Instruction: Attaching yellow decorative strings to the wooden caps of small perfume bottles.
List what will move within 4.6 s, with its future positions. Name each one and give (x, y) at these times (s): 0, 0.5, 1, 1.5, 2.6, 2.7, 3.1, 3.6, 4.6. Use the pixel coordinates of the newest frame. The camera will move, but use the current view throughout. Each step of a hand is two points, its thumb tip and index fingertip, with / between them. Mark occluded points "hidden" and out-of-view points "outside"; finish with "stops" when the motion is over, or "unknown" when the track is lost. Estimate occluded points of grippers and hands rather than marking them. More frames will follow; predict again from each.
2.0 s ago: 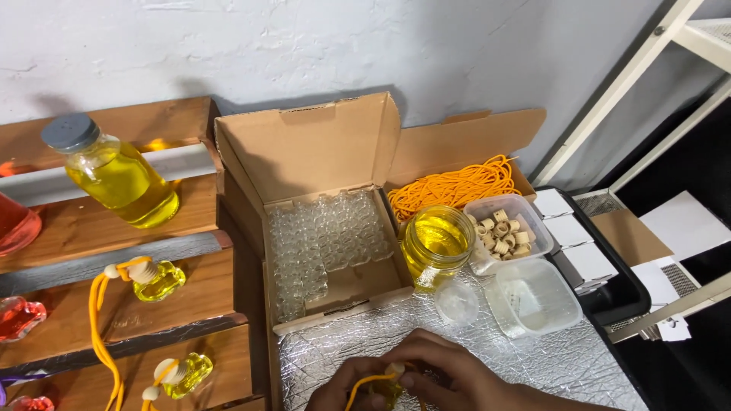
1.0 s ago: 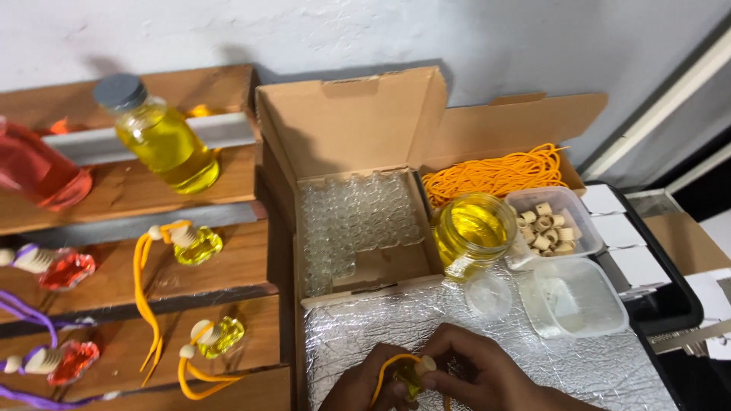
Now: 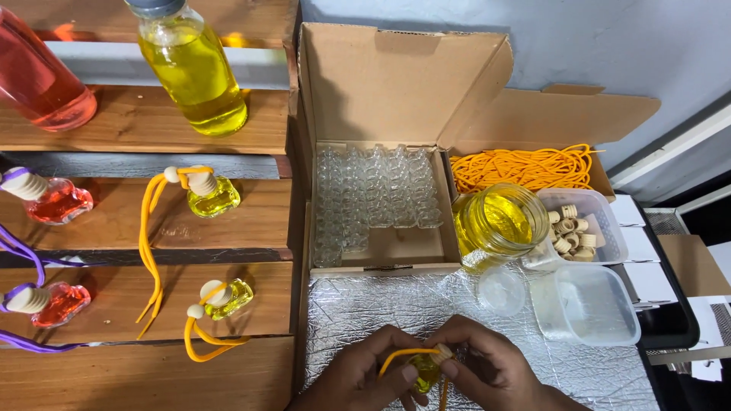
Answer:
small yellow perfume bottle with wooden cap: (426, 368) (425, 362) (425, 369) (428, 377) (417, 374) (419, 370) (425, 369) (432, 381) (415, 378)
yellow decorative string: (409, 352) (407, 334) (413, 348) (413, 353) (410, 364) (413, 355) (417, 352) (422, 368) (417, 369)
left hand: (415, 369)/(426, 359) (423, 373)/(419, 346) (428, 385)/(427, 359) (418, 375)/(413, 365) (430, 389)/(424, 371) (431, 391)/(422, 361) (424, 373)/(420, 361) (439, 403)/(436, 355) (430, 385)/(411, 369)
right hand: (444, 363)/(428, 343) (437, 361)/(434, 351) (435, 368)/(432, 357) (437, 369)/(433, 358) (431, 378)/(421, 357) (432, 375)/(428, 357) (438, 367)/(433, 355) (448, 374)/(436, 357) (433, 384)/(429, 365)

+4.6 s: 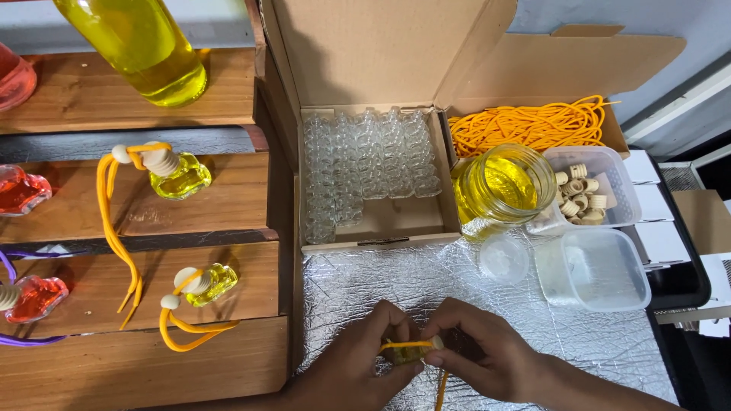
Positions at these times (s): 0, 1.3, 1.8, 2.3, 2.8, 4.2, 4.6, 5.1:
small yellow perfume bottle with wooden cap: (411, 353) (419, 351) (418, 361) (421, 364) (421, 360) (421, 347) (439, 323) (432, 310)
yellow decorative string: (412, 344) (416, 347) (414, 358) (419, 350) (417, 348) (418, 346) (436, 326) (428, 311)
left hand: (426, 360)/(406, 344) (432, 369)/(423, 343) (435, 385)/(415, 359) (435, 392)/(433, 349) (431, 380)/(431, 349) (432, 373)/(422, 341) (415, 346)/(418, 305) (408, 341)/(417, 302)
right hand: (429, 358)/(425, 339) (440, 354)/(429, 335) (436, 364)/(429, 348) (442, 364)/(431, 342) (437, 363)/(421, 335) (435, 358)/(428, 336) (450, 344)/(454, 315) (442, 326)/(437, 299)

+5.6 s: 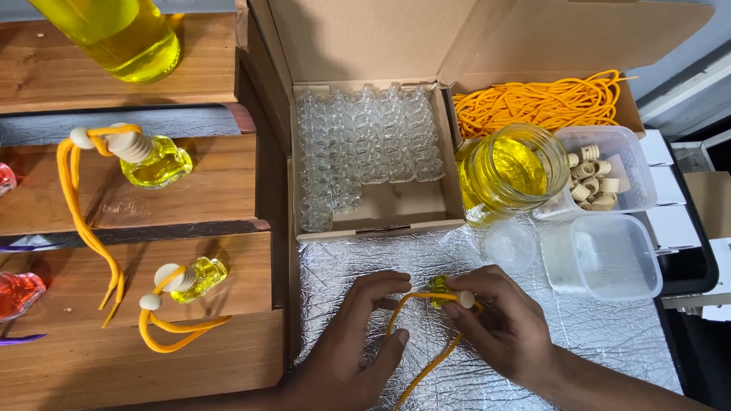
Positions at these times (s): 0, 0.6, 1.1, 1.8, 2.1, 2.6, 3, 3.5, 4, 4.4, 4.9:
small yellow perfume bottle with wooden cap: (443, 292) (425, 290) stops
yellow decorative string: (435, 296) (418, 287) stops
left hand: (402, 332)/(409, 285) (381, 341)/(413, 291) (424, 386)/(396, 403) (377, 371)/(383, 368) (365, 356)/(389, 351) (407, 360)/(410, 349) (411, 349)/(405, 318) (412, 352)/(419, 340) (418, 358)/(419, 361) (415, 360)/(425, 353) (415, 358)/(425, 350)
right hand: (449, 311)/(454, 283) (430, 310)/(428, 276) (439, 320)/(443, 273) outside/(422, 408) outside (430, 356)/(435, 344) (440, 341)/(447, 335) (423, 354)/(426, 342) (415, 365)/(417, 342) (424, 363)/(427, 350) (424, 359)/(424, 342)

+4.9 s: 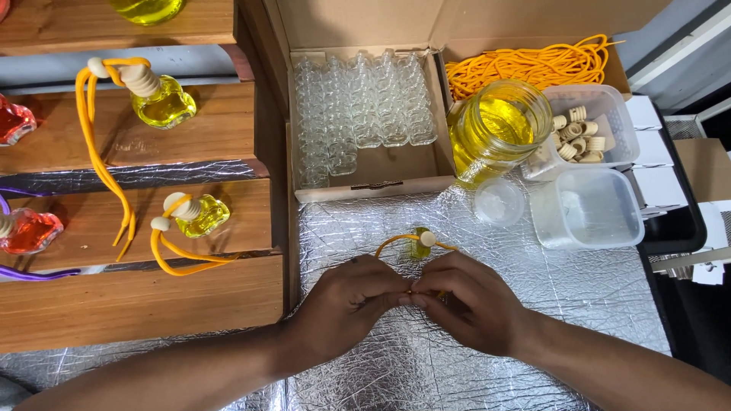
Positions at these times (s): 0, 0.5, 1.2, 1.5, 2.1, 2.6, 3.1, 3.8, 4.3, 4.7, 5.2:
left hand: (407, 300)/(416, 292) (406, 301)/(416, 296) (413, 309)/(413, 309) (409, 303)/(414, 298) (415, 311)/(419, 303) (414, 308)/(421, 301) (410, 299)/(418, 297) (411, 303)/(415, 300) (413, 306)/(419, 297) (413, 304)/(415, 298) (413, 308)/(413, 304)
right hand: (416, 302)/(416, 286) (418, 310)/(412, 295) (419, 310)/(412, 296) (420, 306)/(413, 292) (417, 305)/(418, 285) (420, 303)/(419, 288) (422, 303)/(419, 289) (419, 299)/(422, 287) (422, 298)/(427, 288) (426, 293)/(429, 286) (428, 292)/(432, 284)

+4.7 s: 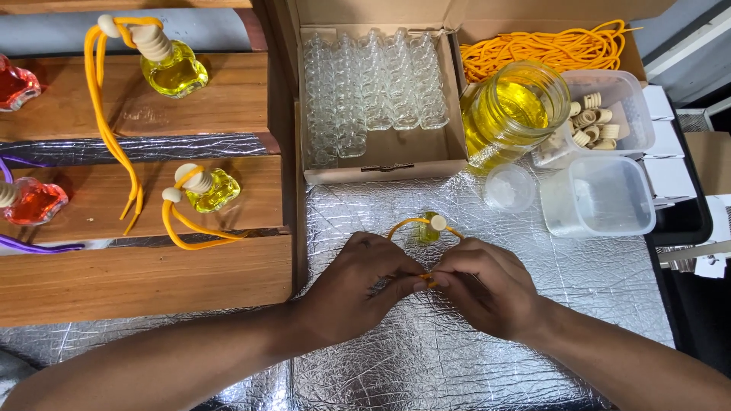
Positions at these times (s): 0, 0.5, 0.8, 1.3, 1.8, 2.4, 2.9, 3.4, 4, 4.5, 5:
yellow decorative string: (417, 219) (418, 221) (420, 221) (419, 220) (419, 220) (473, 238) (474, 240) stops
left hand: (424, 287)/(425, 281) (423, 291)/(424, 287) (427, 296)/(425, 294) (427, 291)/(432, 284) (426, 295)/(427, 293) (439, 298)/(437, 300) (434, 297)/(437, 298) (433, 297)/(434, 297) stops
right hand: (436, 277)/(440, 269) (438, 276)/(443, 268) (434, 285)/(435, 278) (437, 282)/(438, 276) (434, 285)/(438, 276) (656, 140)/(648, 138) (578, 143)/(547, 152) (600, 147)/(571, 165) (578, 146)/(591, 167) (564, 137)/(597, 148) (574, 157)/(560, 170)

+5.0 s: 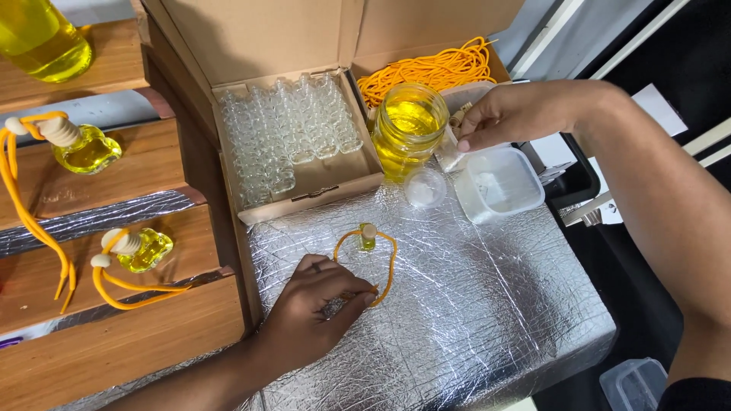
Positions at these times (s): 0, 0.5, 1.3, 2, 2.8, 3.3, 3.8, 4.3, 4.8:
yellow decorative string: (392, 240) (388, 239) (350, 229) (348, 230) (347, 231) (348, 232) (346, 231) (347, 232) (380, 252)
small wooden bead: hidden hidden (378, 282) (372, 280) (361, 282) (367, 284) (369, 286) (372, 287) (375, 289)
left hand: (373, 299)/(371, 298) (357, 279)/(357, 279) (367, 291)/(370, 290) (362, 287)/(367, 285) (360, 290)/(363, 293) (367, 291)/(367, 287) (373, 302)/(371, 279) (377, 301)/(370, 299) (373, 298)/(372, 285)
right hand: (460, 149)/(456, 162) (446, 162)/(443, 153) (380, 291)/(377, 279) (377, 291)/(363, 271) (372, 297)/(358, 279) (378, 288)/(365, 278) (378, 293)/(372, 283) (383, 293)/(377, 285) (400, 282)/(400, 276)

